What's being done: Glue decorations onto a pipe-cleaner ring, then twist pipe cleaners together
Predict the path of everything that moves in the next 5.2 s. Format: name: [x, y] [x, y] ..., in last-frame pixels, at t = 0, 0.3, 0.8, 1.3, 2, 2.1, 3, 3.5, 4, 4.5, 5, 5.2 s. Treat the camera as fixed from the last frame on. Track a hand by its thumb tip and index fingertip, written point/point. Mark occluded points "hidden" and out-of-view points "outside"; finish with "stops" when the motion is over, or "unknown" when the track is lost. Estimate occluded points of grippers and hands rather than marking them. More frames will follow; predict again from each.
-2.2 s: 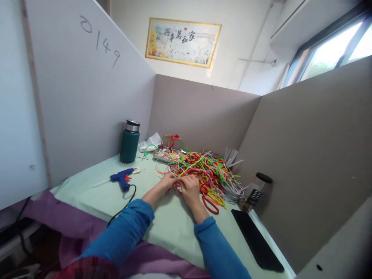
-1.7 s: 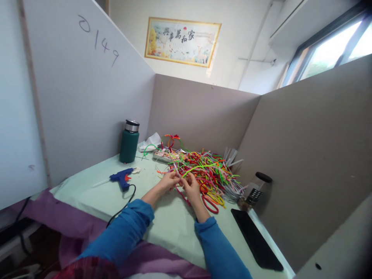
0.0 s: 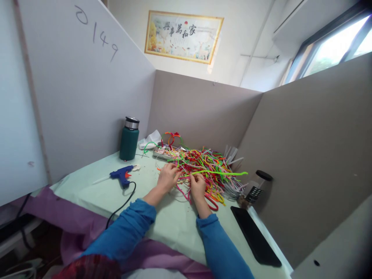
neon green pipe cleaner: [214, 173] [215, 174] [216, 173] [215, 173] [210, 175] [209, 175] [208, 176] [208, 176] [208, 176] [205, 173] [203, 169] [203, 169]
left hand: [182, 175]/[181, 174] [190, 189]/[190, 186] [194, 187]/[190, 182] [193, 186]/[191, 182] [187, 173]/[185, 172] [186, 170]/[185, 172] [185, 169]/[182, 174] [186, 169]/[183, 174] [186, 171]/[184, 172] [187, 172]/[184, 176] [187, 180]/[185, 183] [188, 181]/[185, 185]

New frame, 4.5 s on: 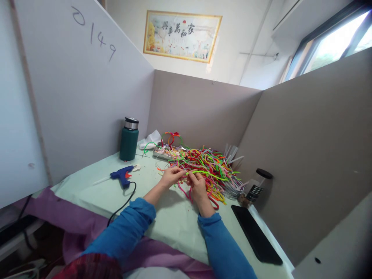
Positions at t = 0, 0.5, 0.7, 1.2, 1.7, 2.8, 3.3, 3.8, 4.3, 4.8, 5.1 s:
left hand: [187, 171]/[185, 176] [188, 179]/[185, 183] [188, 181]/[186, 184] [187, 175]/[186, 174] [188, 175]/[186, 180] [182, 175]/[184, 173] [184, 176]/[185, 176] [182, 176]/[184, 176] [187, 178]/[186, 182] [186, 180]/[183, 184] [184, 180]/[183, 184]

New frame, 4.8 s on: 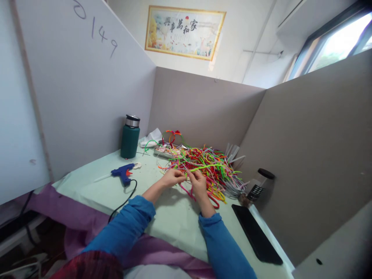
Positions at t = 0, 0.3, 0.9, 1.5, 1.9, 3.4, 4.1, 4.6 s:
left hand: [187, 178]/[183, 183] [185, 178]/[183, 182] [184, 172]/[184, 173] [184, 171]/[183, 174] [184, 171]/[183, 174] [183, 173]/[186, 172] [181, 172]/[183, 172] [177, 167]/[179, 167]

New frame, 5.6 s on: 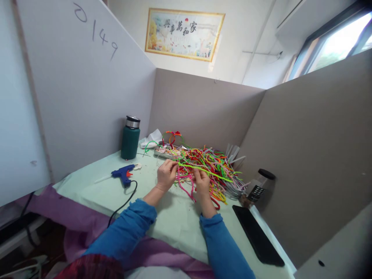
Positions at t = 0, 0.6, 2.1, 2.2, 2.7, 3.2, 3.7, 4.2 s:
neon green pipe cleaner: [202, 170] [210, 173] [209, 184] [211, 182] [210, 183] [209, 183] [209, 170] [201, 187]
left hand: [176, 165]/[179, 165] [182, 169]/[184, 168] [182, 171]/[184, 172] [182, 170]/[184, 172] [183, 170]/[183, 171] [182, 172]/[183, 172] [184, 179]/[185, 180] [181, 173]/[184, 172]
right hand: [196, 169]/[195, 173] [191, 171]/[191, 178] [186, 173]/[186, 176] [188, 172]/[186, 175] [188, 172]/[187, 175] [190, 173]/[188, 174] [188, 174]/[188, 176] [185, 174]/[184, 174]

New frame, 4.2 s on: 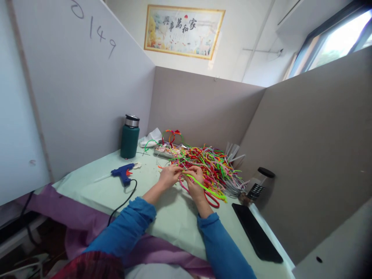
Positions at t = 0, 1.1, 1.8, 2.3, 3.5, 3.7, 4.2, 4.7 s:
neon green pipe cleaner: [201, 185] [188, 187] [201, 181] stops
left hand: [180, 172]/[184, 170] [180, 171]/[183, 171] [181, 169]/[180, 170] [181, 173]/[182, 173] [180, 170]/[181, 170] [181, 171]/[181, 171] [181, 174]/[182, 174] [183, 179]/[184, 183]

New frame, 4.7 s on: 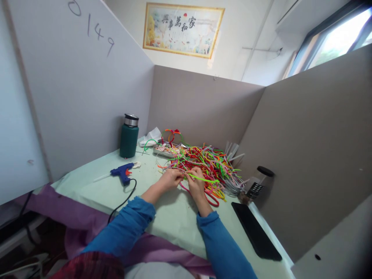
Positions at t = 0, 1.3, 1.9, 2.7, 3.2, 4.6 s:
left hand: [183, 178]/[184, 182] [181, 170]/[181, 171] [182, 177]/[183, 180] [180, 173]/[180, 173] [181, 170]/[181, 171] [180, 178]/[182, 177]

